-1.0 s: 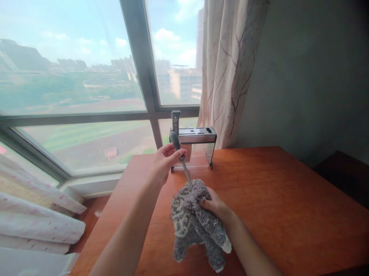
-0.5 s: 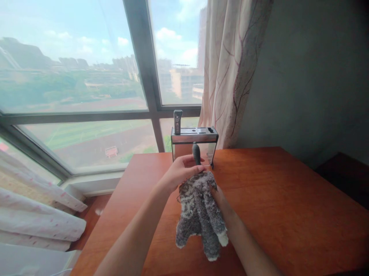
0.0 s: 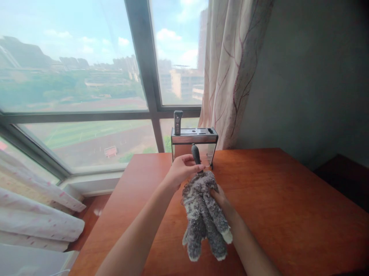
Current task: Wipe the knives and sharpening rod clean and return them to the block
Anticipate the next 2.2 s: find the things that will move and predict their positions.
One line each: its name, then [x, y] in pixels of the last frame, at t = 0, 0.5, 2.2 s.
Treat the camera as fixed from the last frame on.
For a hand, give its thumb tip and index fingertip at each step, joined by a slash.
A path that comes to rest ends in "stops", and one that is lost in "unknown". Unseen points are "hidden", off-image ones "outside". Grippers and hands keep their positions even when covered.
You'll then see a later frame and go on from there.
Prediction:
sharpening rod with dark handle: [200, 172] [184, 166] [226, 165]
fluffy gray cloth: [204, 212] [202, 219] [216, 188]
left hand: [206, 168]/[202, 162] [179, 146]/[178, 145] [210, 200]/[210, 203]
right hand: [207, 185]/[202, 183] [200, 194]/[194, 189] [232, 174]/[215, 177]

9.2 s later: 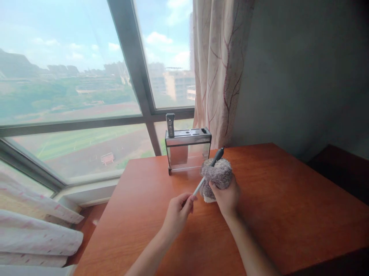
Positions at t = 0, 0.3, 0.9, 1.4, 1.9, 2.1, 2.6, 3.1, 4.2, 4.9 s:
sharpening rod with dark handle: [203, 180] [201, 177] [211, 185] [205, 180] [210, 191] [207, 188] [212, 194] [204, 184] [208, 185] [208, 185]
fluffy gray cloth: [217, 177] [215, 176] [212, 189] [227, 170] [228, 173] [225, 171] [227, 173] [217, 160] [221, 167] [222, 167]
left hand: [195, 197]/[197, 203] [193, 194]/[197, 201] [197, 200]/[196, 210] [195, 198]/[197, 206] [201, 204]/[202, 213] [197, 200]/[197, 202] [200, 202]/[202, 216] [196, 199]/[194, 204] [196, 200]/[198, 204] [196, 199]/[198, 205]
right hand: [211, 180]/[222, 174] [216, 177]/[222, 169] [223, 177]/[210, 183] [240, 169]/[227, 167] [234, 172]/[228, 168] [232, 169]/[230, 163] [237, 169]/[227, 164] [228, 153]/[213, 149] [235, 160]/[226, 158] [240, 161]/[228, 161]

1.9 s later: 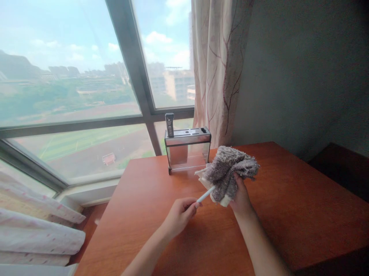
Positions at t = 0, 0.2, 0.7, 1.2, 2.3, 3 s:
sharpening rod with dark handle: [210, 191] [206, 188] [211, 194] [204, 184] [207, 184] [207, 185]
fluffy gray cloth: [227, 172] [224, 170] [226, 172] [216, 160] [220, 166] [221, 167]
left hand: [200, 204]/[202, 212] [197, 200]/[196, 202] [199, 202]/[202, 216] [195, 199]/[194, 204] [195, 200]/[198, 204] [195, 199]/[198, 205]
right hand: [234, 171]/[228, 167] [231, 169]/[229, 163] [236, 169]/[226, 164] [227, 153]/[212, 149] [234, 160]/[226, 157] [239, 161]/[227, 160]

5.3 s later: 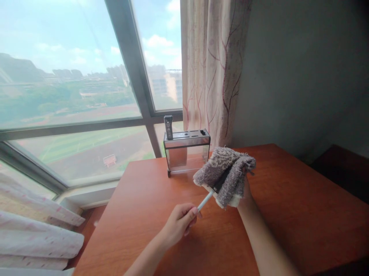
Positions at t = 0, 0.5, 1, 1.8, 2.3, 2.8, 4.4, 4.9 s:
sharpening rod with dark handle: [209, 195] [201, 192] [205, 203] [204, 194] [202, 193] [203, 201] [202, 199] [201, 194]
fluffy gray cloth: [225, 175] [213, 175] hidden hidden [219, 172] [216, 176] [215, 178] hidden
left hand: [198, 208]/[200, 220] [196, 204]/[193, 211] [199, 208]/[201, 222] [196, 204]/[198, 214] [197, 204]/[195, 212] [198, 205]/[202, 219] [196, 204]/[198, 217] [199, 207]/[194, 211]
right hand: [242, 166]/[225, 165] [223, 170]/[220, 166] unknown

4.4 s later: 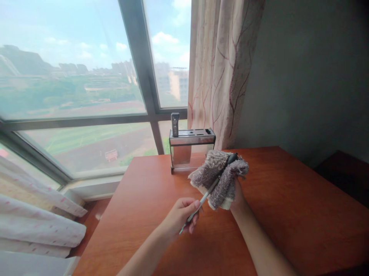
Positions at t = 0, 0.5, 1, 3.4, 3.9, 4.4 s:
sharpening rod with dark handle: [206, 196] [205, 192] [209, 192] [208, 187] [209, 185] [212, 186]
fluffy gray cloth: [219, 176] hidden hidden [215, 179] [210, 184] [215, 183]
left hand: [200, 201]/[201, 214] [202, 204]/[197, 207] [199, 201]/[203, 216] [196, 198]/[194, 207] [201, 203]/[198, 204] [200, 201]/[199, 206]

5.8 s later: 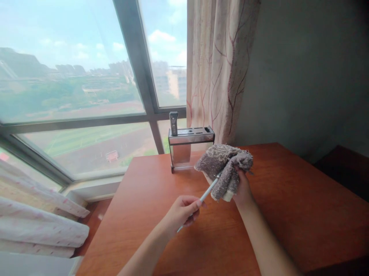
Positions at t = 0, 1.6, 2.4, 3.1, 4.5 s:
sharpening rod with dark handle: [210, 189] [202, 168] [211, 169] [221, 166] [214, 159]
fluffy gray cloth: [224, 168] [194, 186] [203, 183] [212, 180] [203, 188]
left hand: [203, 201]/[207, 208] [197, 193]/[199, 196] [203, 200]/[206, 196] [204, 214]/[210, 211] [225, 141]/[220, 138]
right hand: [234, 166]/[231, 163] [204, 183]/[202, 182] unknown

